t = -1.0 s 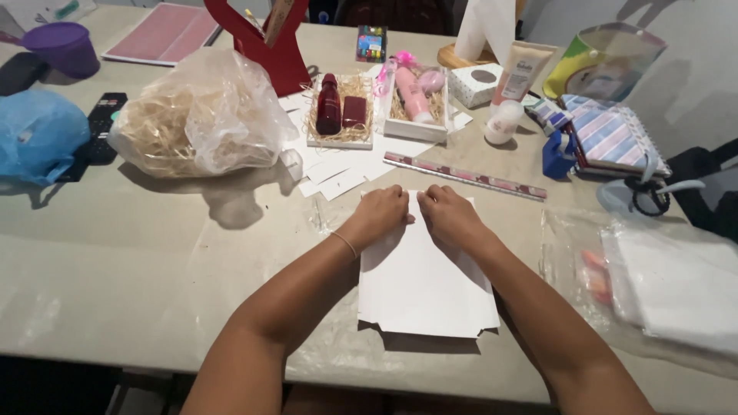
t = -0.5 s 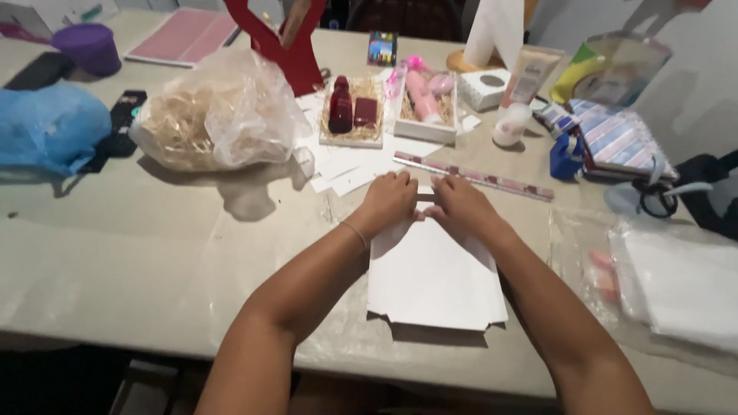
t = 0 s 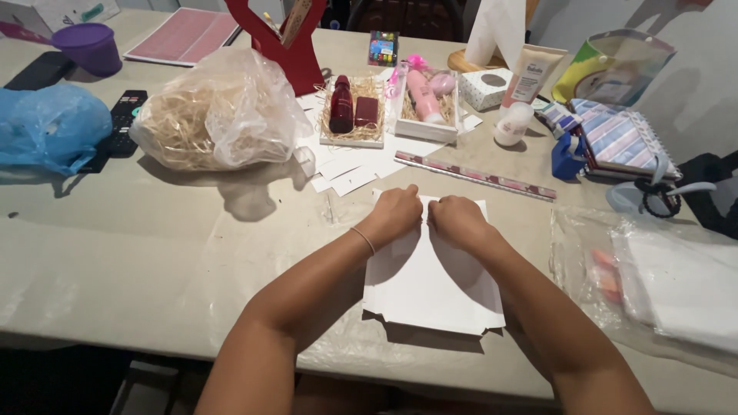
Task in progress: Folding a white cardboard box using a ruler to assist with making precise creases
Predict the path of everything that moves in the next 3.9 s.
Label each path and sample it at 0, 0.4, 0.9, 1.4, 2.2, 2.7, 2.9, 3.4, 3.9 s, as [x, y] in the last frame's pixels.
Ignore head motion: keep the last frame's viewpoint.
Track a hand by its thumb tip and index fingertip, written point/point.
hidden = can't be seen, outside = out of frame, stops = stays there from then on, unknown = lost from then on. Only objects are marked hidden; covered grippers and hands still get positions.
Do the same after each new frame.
white cardboard box blank: [431, 265] [430, 263] [433, 253] stops
left hand: [418, 221]/[411, 209] [407, 200]/[414, 189] [409, 181]/[413, 183] [411, 189]/[413, 187] [412, 180]/[424, 179] [406, 188]/[420, 176] [406, 184]/[421, 174] [408, 184]/[414, 182] [418, 182]/[419, 181]
right hand: [436, 220]/[435, 212] [444, 207]/[436, 195] [452, 184]/[451, 189] [443, 195]/[441, 191] [451, 183]/[450, 175] [458, 187]/[445, 179] [454, 196]/[445, 179] [447, 192]/[445, 177] [445, 188]/[447, 186]

